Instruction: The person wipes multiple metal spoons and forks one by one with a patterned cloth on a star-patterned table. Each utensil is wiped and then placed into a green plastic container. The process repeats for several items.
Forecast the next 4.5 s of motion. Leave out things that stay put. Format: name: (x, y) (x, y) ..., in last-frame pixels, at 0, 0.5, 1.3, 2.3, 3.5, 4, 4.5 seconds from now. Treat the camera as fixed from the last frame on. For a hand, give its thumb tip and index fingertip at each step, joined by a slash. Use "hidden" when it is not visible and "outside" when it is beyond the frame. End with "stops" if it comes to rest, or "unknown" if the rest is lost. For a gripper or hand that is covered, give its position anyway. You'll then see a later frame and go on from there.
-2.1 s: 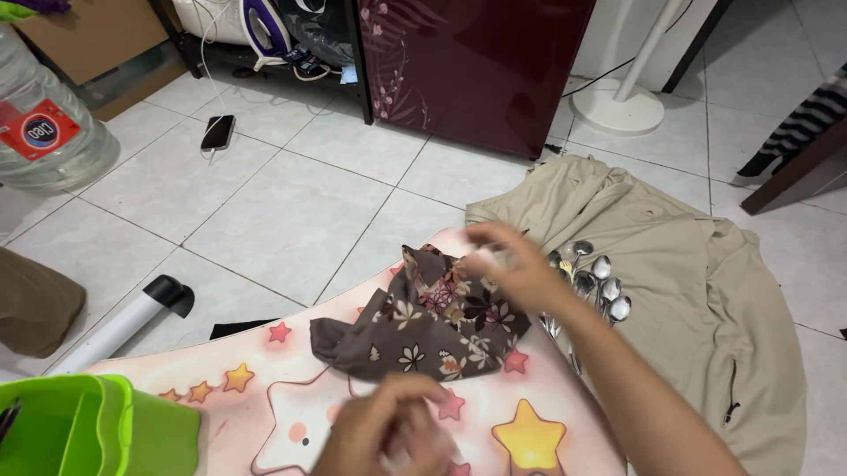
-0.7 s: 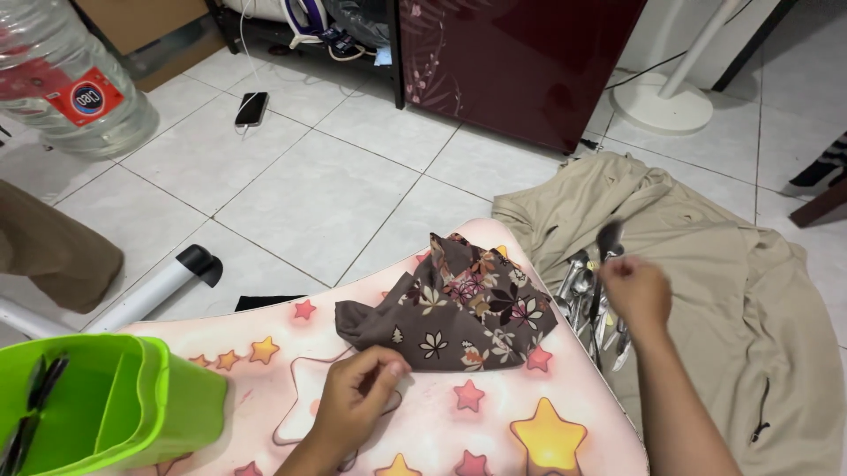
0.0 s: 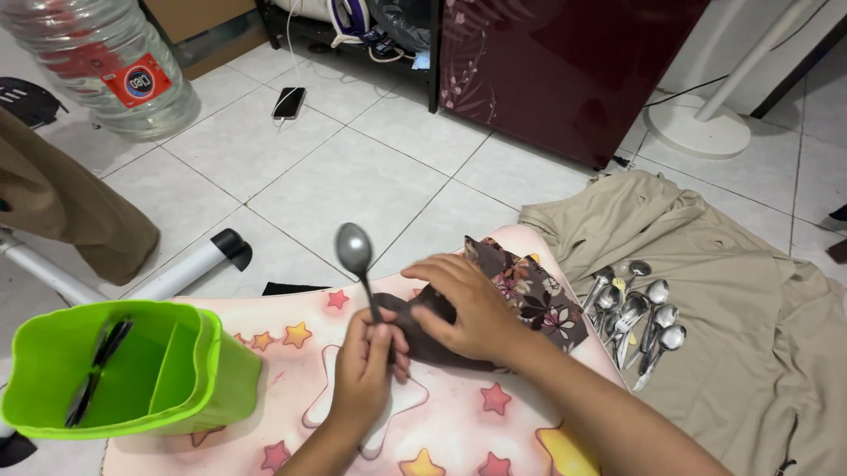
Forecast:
brown floral cloth: (492, 304) (506, 283) (503, 298) stops
metal spoon: (371, 297) (399, 305) (411, 320) (414, 319) (408, 320) (408, 318) (414, 329)
left hand: (384, 326)/(393, 322) (392, 315)/(412, 331) (403, 326)/(417, 348) (404, 331)/(416, 354) (402, 328)/(414, 350) (401, 328)/(415, 351) (403, 328)/(413, 359)
right hand: (415, 307)/(405, 276) (464, 248)/(473, 224) (444, 276)/(446, 273) (451, 267)/(454, 274) (431, 296)/(436, 287) (443, 280)/(446, 279) (462, 254)/(475, 273)

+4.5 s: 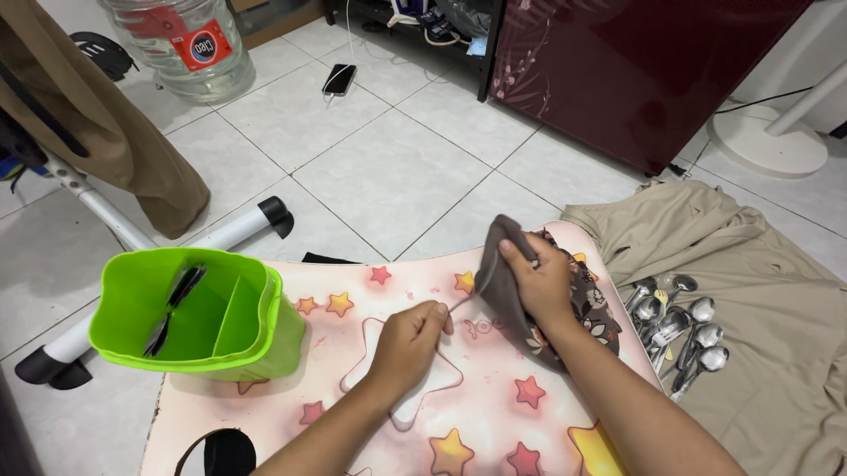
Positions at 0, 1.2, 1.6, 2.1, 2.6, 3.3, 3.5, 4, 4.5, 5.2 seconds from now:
metal spoon: (451, 309) (445, 301) (444, 302) (444, 299) (444, 299) (442, 295) (448, 299) (465, 281) (466, 280) (459, 288)
left hand: (441, 308)/(448, 338) (435, 307)/(442, 327) (437, 306)/(443, 328) (437, 303)/(442, 328) (437, 302)/(442, 322) (433, 305)/(438, 323) (428, 317)/(444, 325) stops
right hand: (505, 242)/(516, 263) (469, 281)/(468, 269) (474, 287)/(470, 270) (484, 275)/(486, 251) (474, 277)/(481, 253) (451, 307)/(444, 279) (445, 305)/(443, 279) (439, 304)/(438, 288) (447, 301)/(439, 293) (470, 285)/(463, 265)

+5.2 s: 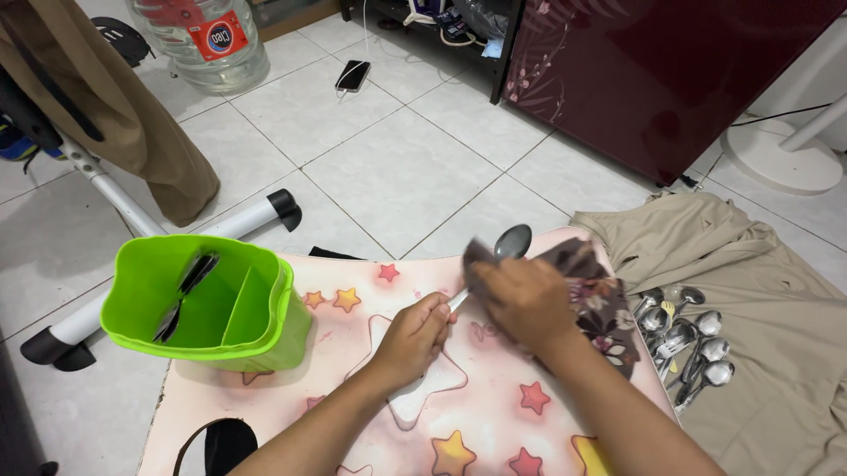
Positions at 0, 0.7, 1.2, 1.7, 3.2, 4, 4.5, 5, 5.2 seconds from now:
brown floral cloth: (560, 295) (567, 297) (567, 295) (566, 297) (552, 299) (554, 301) (551, 304) (552, 306) (561, 318)
metal spoon: (470, 290) (468, 294) (466, 292) (467, 294) (1, 283) (141, 288) (167, 301) (189, 296) hidden
left hand: (444, 306)/(456, 325) (454, 305)/(459, 335) (448, 298)/(456, 332) (450, 303)/(453, 335) (18, 291)/(42, 232) (172, 308)/(153, 303) (152, 323)/(170, 319) (158, 343)/(168, 265) (197, 292)/(178, 225)
right hand: (481, 287)/(475, 267) (479, 290)/(481, 268) (488, 280)/(486, 260) (480, 292)/(482, 270) (501, 273)/(509, 260) (499, 274)/(507, 265) (499, 275)/(509, 266) (494, 281)/(503, 273) (484, 304)/(508, 302)

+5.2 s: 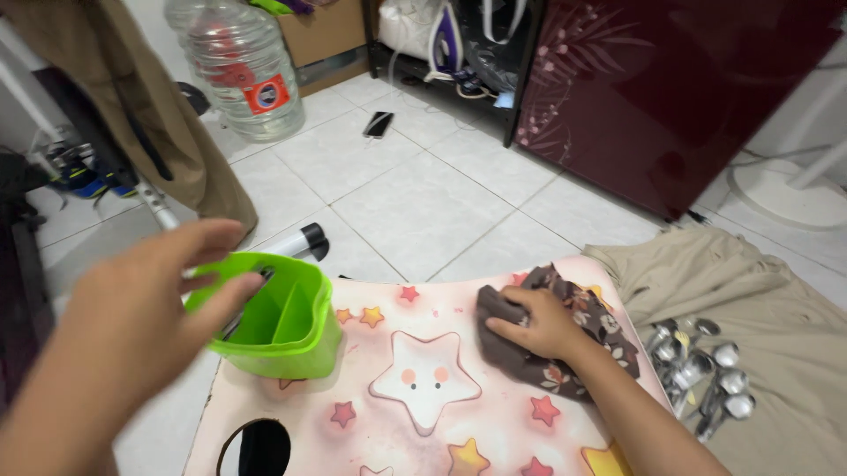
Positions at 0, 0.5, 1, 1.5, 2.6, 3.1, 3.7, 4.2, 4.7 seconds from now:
brown floral cloth: (559, 331) (558, 339) (558, 339) (558, 339) (558, 339) (553, 335) (537, 346) stops
metal spoon: hidden hidden hidden (680, 388) (522, 350) (432, 342) (450, 353) stops
left hand: (251, 290)/(240, 239) (495, 368)/(504, 325) (490, 359)/(499, 330) (486, 359)/(497, 334) (509, 364)/(520, 350) (429, 341)/(441, 354) (447, 352)/(459, 370) stops
right hand: (489, 321)/(511, 319) (596, 306)/(584, 290) (670, 385)/(672, 391) (665, 407)/(672, 421) (530, 363)/(533, 367) (485, 354)/(477, 310) (462, 355)/(462, 337) (490, 332)/(482, 314) (479, 355)/(468, 339)

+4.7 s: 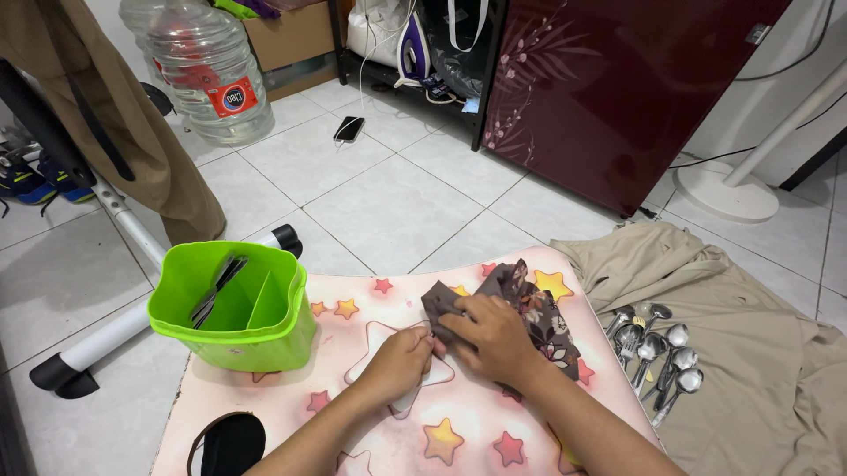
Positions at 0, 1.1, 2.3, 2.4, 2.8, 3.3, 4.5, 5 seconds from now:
brown floral cloth: (511, 321) (510, 320) (515, 312) (509, 312) (513, 311) (512, 312) (518, 314) (532, 313)
metal spoon: (431, 340) (431, 334) (438, 328) (437, 330) (439, 326) (436, 328) (435, 329) (451, 325)
right hand: (457, 336)/(445, 321) (461, 329)/(448, 308) (460, 306)/(456, 298) (455, 316)/(448, 311) (462, 303)/(455, 291) (457, 316)/(449, 295) (476, 316)/(468, 278) (506, 294)/(486, 275)

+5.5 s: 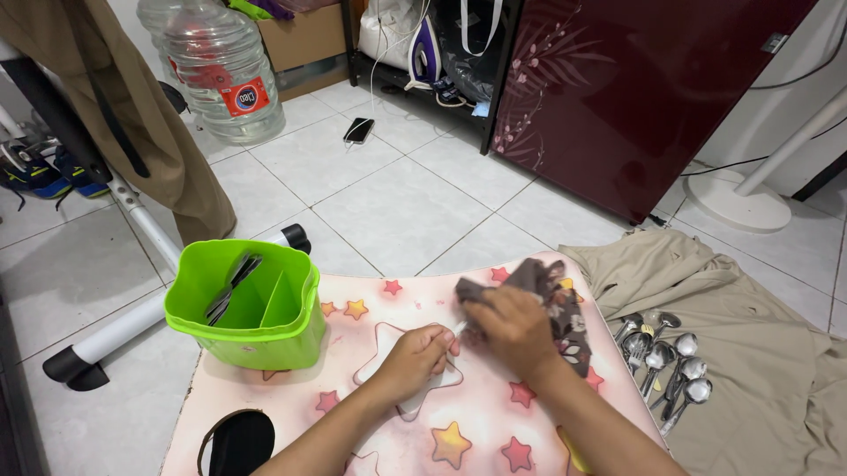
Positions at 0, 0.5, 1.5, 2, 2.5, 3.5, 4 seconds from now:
metal spoon: (457, 332) (459, 331) (444, 314) (286, 267) (165, 268) (218, 296) hidden
left hand: (447, 333)/(454, 354) (451, 333)/(456, 355) (440, 340)/(451, 327) (298, 282)/(310, 269) (180, 265)/(164, 242) (194, 303)/(205, 298) (274, 272)/(274, 254)
right hand: (466, 311)/(471, 307) (474, 307)/(478, 304) (509, 307)/(502, 288) (512, 297)/(510, 278) (510, 297)/(508, 277) (505, 299)/(507, 283) (504, 321)/(508, 277)

